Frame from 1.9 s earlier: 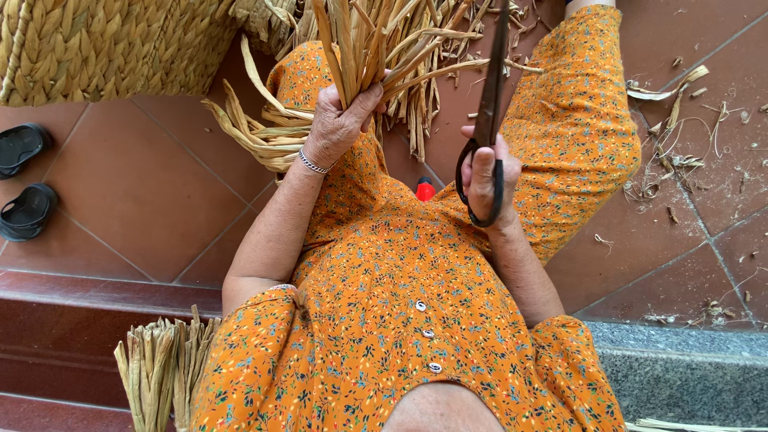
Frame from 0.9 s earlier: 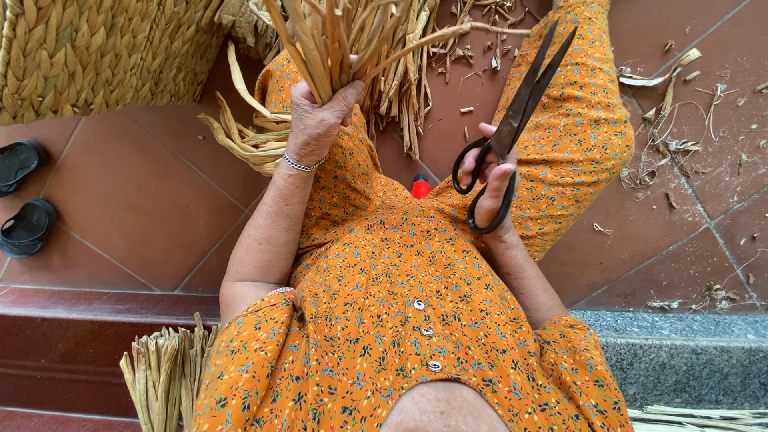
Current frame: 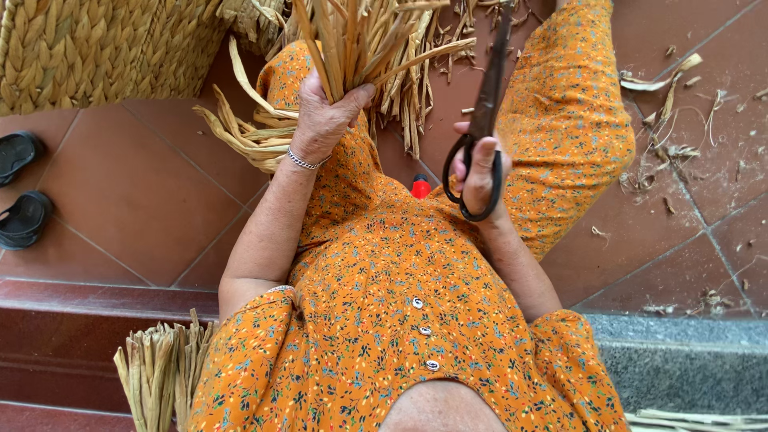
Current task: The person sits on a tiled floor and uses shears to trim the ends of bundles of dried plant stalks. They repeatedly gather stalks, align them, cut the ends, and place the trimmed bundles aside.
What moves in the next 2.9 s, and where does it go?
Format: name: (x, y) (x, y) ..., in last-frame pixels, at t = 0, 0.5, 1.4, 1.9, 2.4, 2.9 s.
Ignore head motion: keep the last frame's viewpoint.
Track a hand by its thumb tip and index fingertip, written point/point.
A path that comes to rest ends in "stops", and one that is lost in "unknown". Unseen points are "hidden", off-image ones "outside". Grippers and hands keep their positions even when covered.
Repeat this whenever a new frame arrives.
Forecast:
black metal shears: (482, 124) (439, 134) (448, 129) (443, 142) (447, 138) (519, 102)
bundle of dried stalks: (338, 91) (357, 90) (359, 91) (354, 91) (357, 93) (340, 90)
left hand: (371, 89)/(363, 68) (375, 84)/(380, 68) (377, 83)/(381, 87) (374, 77)/(378, 83) (377, 83)/(381, 86) (362, 86)/(328, 23)
right hand: (489, 144)/(459, 129) (438, 177)/(440, 125) (434, 164)/(457, 116) (435, 175)/(448, 126) (434, 165)/(450, 122) (530, 108)/(497, 101)

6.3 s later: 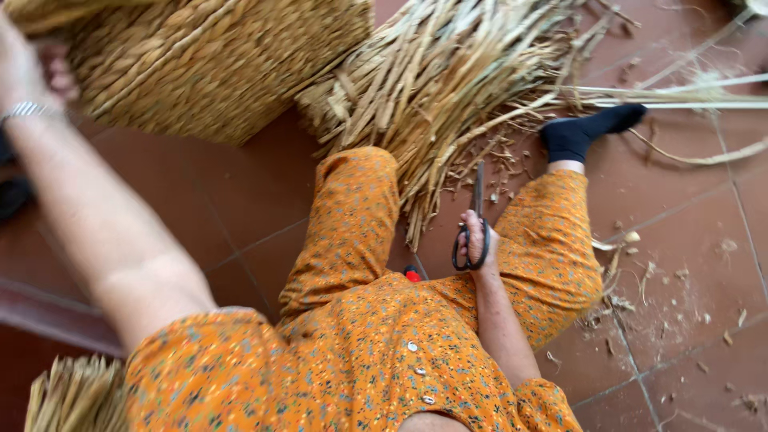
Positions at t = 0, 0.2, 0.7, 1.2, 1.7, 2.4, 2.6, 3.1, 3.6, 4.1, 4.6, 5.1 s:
black metal shears: (478, 216) (470, 223) (493, 228) (504, 224) (482, 203) (471, 197) (471, 198) (469, 198) (481, 190) stops
bundle of dried stalks: (48, 14) outside hidden hidden hidden hidden hidden hidden hidden hidden hidden hidden
bundle of dried stalks: hidden hidden hidden hidden hidden (411, 145) (402, 145) (413, 151) (426, 145) (489, 172) (382, 205) (364, 220)
right hand: (468, 212)/(460, 220) (459, 216)/(451, 225) (462, 214)/(457, 234) (478, 210)/(471, 223) (468, 196)/(459, 206) (446, 215)/(475, 205) (446, 214)/(470, 205) (446, 215)/(472, 205) (450, 181)/(460, 177) (460, 180)/(467, 176) (427, 203)/(423, 195) (418, 181)/(423, 185)

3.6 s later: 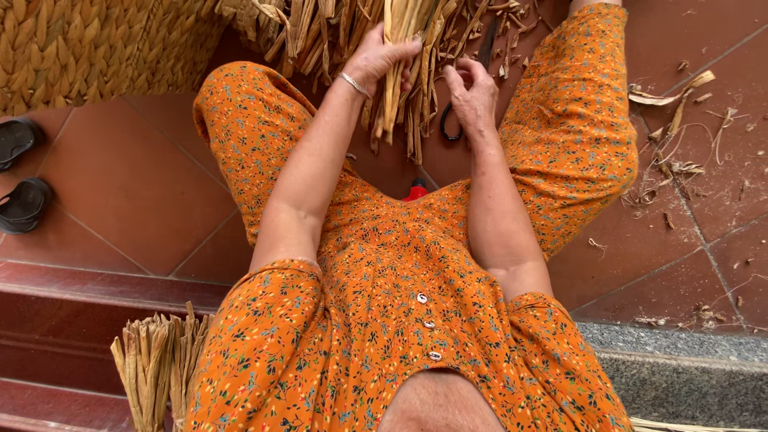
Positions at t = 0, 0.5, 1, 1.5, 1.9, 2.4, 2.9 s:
black metal shears: (480, 65) (480, 65) (480, 65) (480, 65) (478, 77) (476, 86) (473, 91)
bundle of dried stalks: (403, 26) (495, 40) (348, 131) (331, 155) (356, 131) (329, 86) (333, 95)
left hand: (416, 46)/(404, 38) (446, 163)/(438, 116) (355, 118)/(402, 76) (304, 211)/(277, 148) (399, 134)/(399, 112) (336, 41)/(349, 60) (359, 74)/(363, 61)
right hand: (443, 68)/(458, 59) (457, 64)/(467, 54) (405, 113)/(396, 104) (389, 85)/(396, 90) (424, 77)/(424, 42) (454, 123)/(477, 108) (456, 121)/(481, 105)

